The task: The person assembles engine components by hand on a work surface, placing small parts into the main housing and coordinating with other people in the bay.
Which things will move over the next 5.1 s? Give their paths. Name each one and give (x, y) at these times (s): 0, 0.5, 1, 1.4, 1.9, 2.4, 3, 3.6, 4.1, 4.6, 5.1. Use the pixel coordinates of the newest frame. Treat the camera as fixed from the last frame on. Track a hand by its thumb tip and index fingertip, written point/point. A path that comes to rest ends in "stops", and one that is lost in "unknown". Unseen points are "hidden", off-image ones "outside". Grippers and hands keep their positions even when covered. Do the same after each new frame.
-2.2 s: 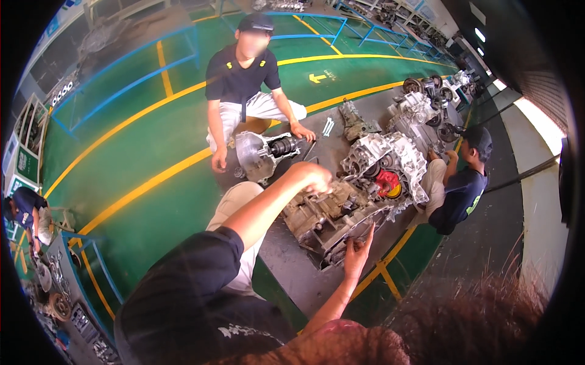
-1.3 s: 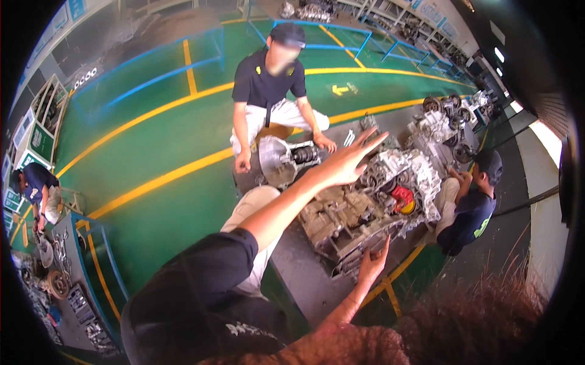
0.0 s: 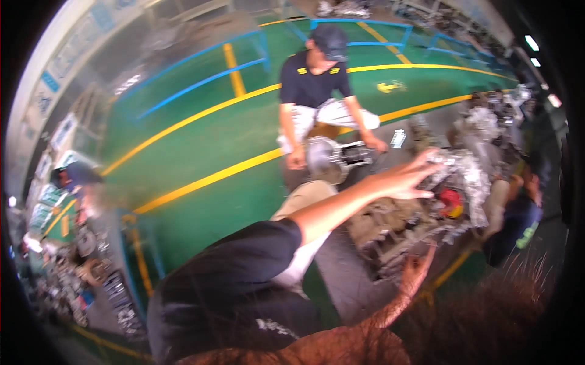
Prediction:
left hand: (427, 196)/(438, 170) (394, 200)/(387, 192) (377, 199)/(368, 190) (376, 197)/(368, 188) (379, 197)/(373, 185) stops
right hand: (413, 255)/(434, 241) (407, 250)/(430, 238) (414, 249)/(435, 235) (414, 250)/(432, 239) (410, 259)/(413, 252) (386, 283)/(381, 283) (387, 280)/(388, 279) (385, 285)/(382, 285) (395, 274)/(394, 273) (398, 276)/(397, 277) (400, 274)/(400, 274)

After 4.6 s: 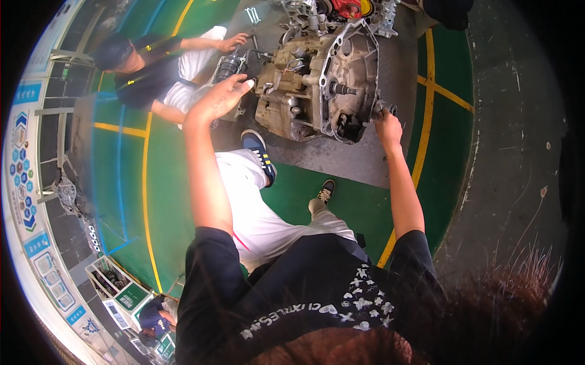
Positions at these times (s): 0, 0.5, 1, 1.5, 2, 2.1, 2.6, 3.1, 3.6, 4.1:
right hand: (381, 112)/(382, 113) (382, 109)/(382, 108) (382, 108)/(383, 108) (383, 103)/(384, 103) (383, 100)/(384, 101) (384, 101)/(385, 102) (386, 102)/(387, 102) (384, 104)/(385, 104) stops

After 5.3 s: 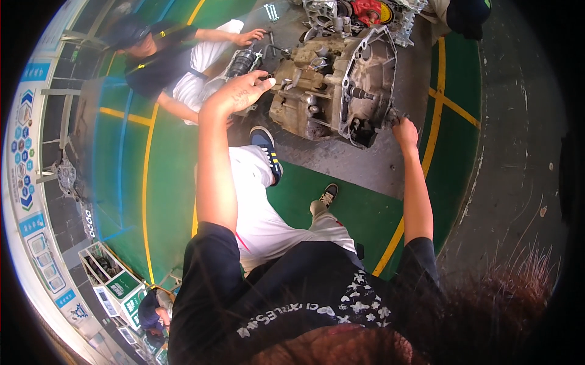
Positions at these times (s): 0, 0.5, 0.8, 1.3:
right hand: (397, 117)/(398, 117) (394, 114)/(395, 115) (391, 129)/(391, 130) (388, 136)/(389, 137)

